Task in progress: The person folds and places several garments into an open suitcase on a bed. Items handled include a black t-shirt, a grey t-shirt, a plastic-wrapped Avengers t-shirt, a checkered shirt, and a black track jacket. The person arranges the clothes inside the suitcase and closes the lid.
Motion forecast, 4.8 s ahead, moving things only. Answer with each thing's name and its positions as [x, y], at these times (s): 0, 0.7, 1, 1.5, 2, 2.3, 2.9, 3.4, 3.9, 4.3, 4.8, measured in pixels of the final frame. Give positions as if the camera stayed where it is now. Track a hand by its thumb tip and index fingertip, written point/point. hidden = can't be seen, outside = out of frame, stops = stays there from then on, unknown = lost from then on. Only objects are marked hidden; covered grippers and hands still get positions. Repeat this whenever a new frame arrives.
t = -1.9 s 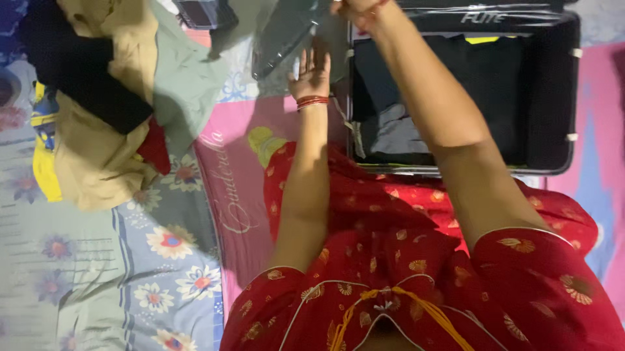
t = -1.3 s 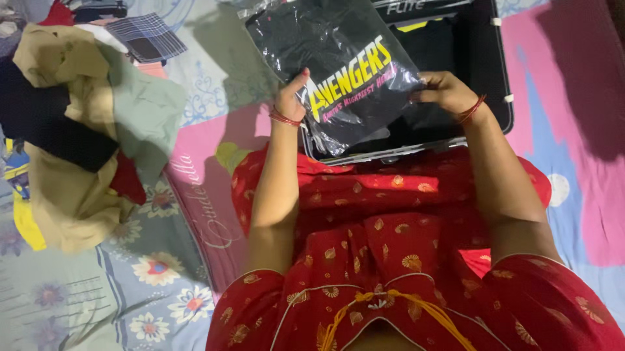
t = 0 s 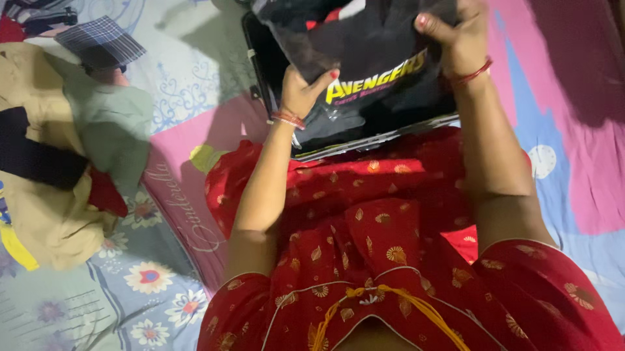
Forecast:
plastic-wrapped black Avengers t-shirt: [369, 49] [391, 45] [395, 48] [394, 47] [387, 39] [384, 46] [386, 49] [396, 48] [406, 45] [402, 47] [397, 51]
left hand: [337, 77]/[331, 66] [369, 75]/[345, 41] [374, 81]/[342, 42] [378, 104]/[365, 45] [390, 114]/[397, 83] [377, 118]/[375, 120] [386, 53]/[388, 24] [379, 49]/outside [385, 113]/[395, 44] [379, 127]/[395, 72] [378, 127]/[394, 79]
right hand: [416, 25]/[426, 14] [417, 28]/[420, 15] [420, 35]/[429, 22] [422, 66]/[452, 20] [388, 30]/outside [381, 26]/outside [385, 16]/outside [391, 21]/outside [426, 53]/[430, 45] [423, 109]/[432, 110] [421, 117]/[429, 119]

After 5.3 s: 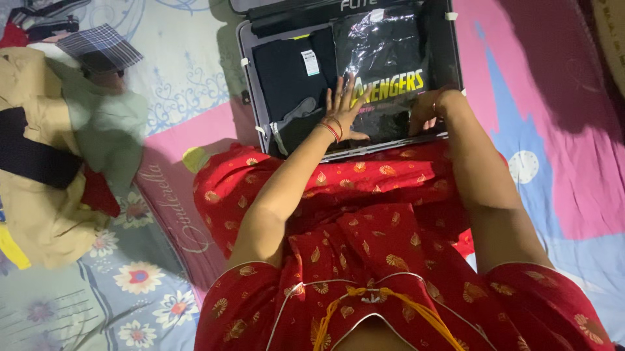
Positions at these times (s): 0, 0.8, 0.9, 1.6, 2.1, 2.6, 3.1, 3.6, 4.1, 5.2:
plastic-wrapped black Avengers t-shirt: [383, 72] [380, 71] [376, 70] [360, 74] stops
blue-grey checkered cloth: [100, 49] [100, 49] [100, 49] [100, 49] [82, 51] [124, 49] [287, 39] [299, 81] [300, 80] [344, 81]
left hand: [363, 141]/[369, 89] [340, 131]/[336, 99] [326, 113]/[316, 85] [175, 61]/[155, 48] [121, 90]/[94, 81] [139, 83]/[111, 76] [261, 64]/[233, 37] [303, 103]/[295, 87] [295, 103]/[290, 95] [246, 79]/[243, 73]
right hand: [409, 132]/[417, 133] [376, 136]/[384, 130] [352, 133]/[360, 126] [173, 81]/[166, 70] [109, 83]/[82, 70] [122, 43]/[122, 36] [312, 21]/[313, 21] [373, 59]/[374, 59] [363, 87]/[353, 68] [444, 27]/[446, 27]

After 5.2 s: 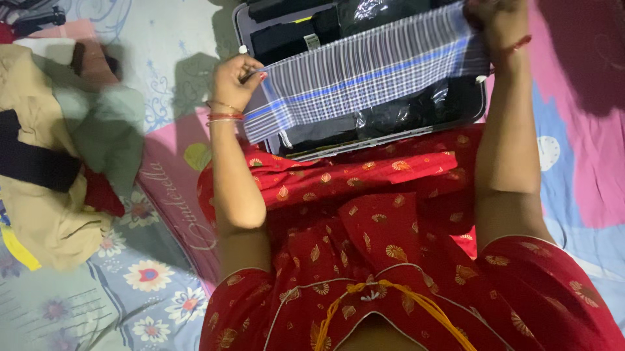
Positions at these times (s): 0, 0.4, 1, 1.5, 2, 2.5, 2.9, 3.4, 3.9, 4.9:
blue-grey checkered cloth: [363, 72] [342, 84] [346, 81] [347, 81] [347, 82] [348, 77] [349, 79] [351, 82] [348, 87] [363, 24]
left hand: [264, 74]/[261, 68] [258, 83]/[258, 70] [321, 87]/[321, 73] [320, 83]/[323, 69] [324, 86]/[329, 69] [349, 93]/[345, 75] [338, 111]/[341, 105] [334, 87]/[333, 85] [352, 111]/[354, 65] [252, 63]/[261, 50]
right hand: [477, 8]/[479, 8] [400, 54]/[396, 41] [384, 72]/[377, 44] [384, 67]/[378, 48] [381, 69]/[370, 56] [367, 84]/[360, 78] [408, 91]/[398, 78] [392, 76]/[389, 42] [384, 96]/[376, 78] [505, 1]/[509, 1]

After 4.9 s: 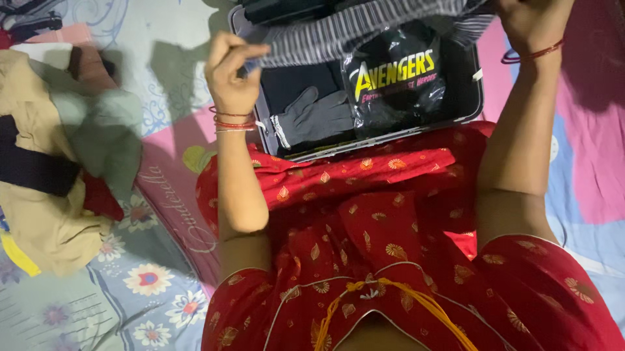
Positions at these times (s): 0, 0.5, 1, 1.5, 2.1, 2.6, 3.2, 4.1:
blue-grey checkered cloth: [366, 23] [351, 72] [351, 74] [352, 70] [363, 65] [353, 90] [358, 96] [316, 51]
left hand: [254, 62]/[263, 49] [281, 103]/[287, 103] [297, 116]/[298, 99] [301, 54]/[301, 34] [293, 21]/[296, 16] [271, 94]/[281, 95] [326, 86]/[332, 68] [286, 44]/[285, 34]
right hand: [508, 1]/[512, 1] [420, 84]/[420, 77] [404, 27]/[407, 2] [403, 49]/[406, 8] [434, 21]/[439, 12] [436, 79]/[434, 69] [364, 77]/[365, 66] [389, 33]/[406, 3]

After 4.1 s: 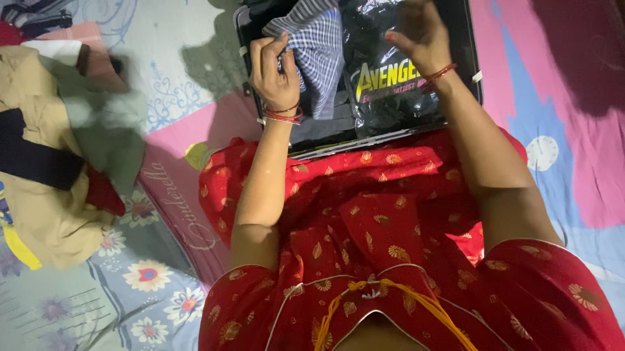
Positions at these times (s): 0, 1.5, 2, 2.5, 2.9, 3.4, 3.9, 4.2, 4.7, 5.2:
blue-grey checkered cloth: [314, 54] [345, 70] [352, 62] [393, 53] [357, 61] [353, 67] [353, 56] stops
left hand: [284, 46]/[283, 36] [313, 52]/[322, 41] [288, 48]/[324, 45] [325, 58]/[312, 39] [311, 60]/[313, 61] [309, 71]/[298, 53] [314, 72]/[302, 65] [316, 76]/[302, 67] [305, 68]/[300, 49] [310, 71]/[309, 56]
right hand: [388, 35]/[405, 5] [371, 79]/[364, 30] [396, 28]/[379, 31] [400, 38]/[387, 14] [390, 69]/[379, 61] [383, 58]/[395, 38] [391, 22]/[401, 4] [387, 35]/[407, 8] [394, 36]/[406, 14] [410, 34]/outside

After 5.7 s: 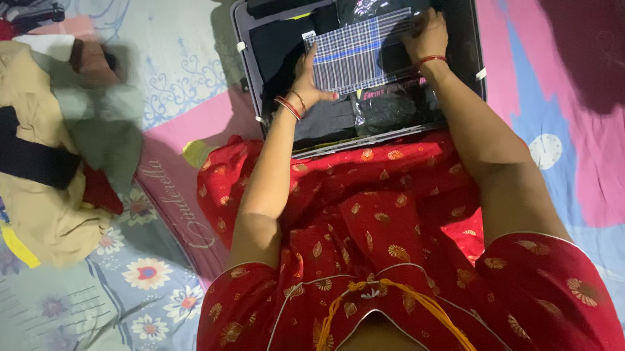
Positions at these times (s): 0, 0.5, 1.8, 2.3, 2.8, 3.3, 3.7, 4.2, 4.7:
blue-grey checkered cloth: [363, 53] [361, 55] [353, 69] [360, 76] [354, 61] [353, 59] [353, 67] [359, 66] [365, 77]
left hand: [334, 99]/[314, 42] [313, 91]/[324, 44] [297, 75]/[293, 60] [323, 76]/[335, 55] [340, 62]/[342, 53] [330, 74]/[331, 52] [346, 80]/[338, 56] [339, 75]/[340, 67] [328, 78]/[346, 76]
right hand: [404, 35]/[421, 18] [406, 33]/[414, 30] [407, 68]/[418, 55] [378, 52]/[371, 31] [363, 54]/[367, 38] [393, 38]/[366, 36] [365, 74]/[360, 70] [382, 59]/[373, 57] [390, 45]/[380, 59]

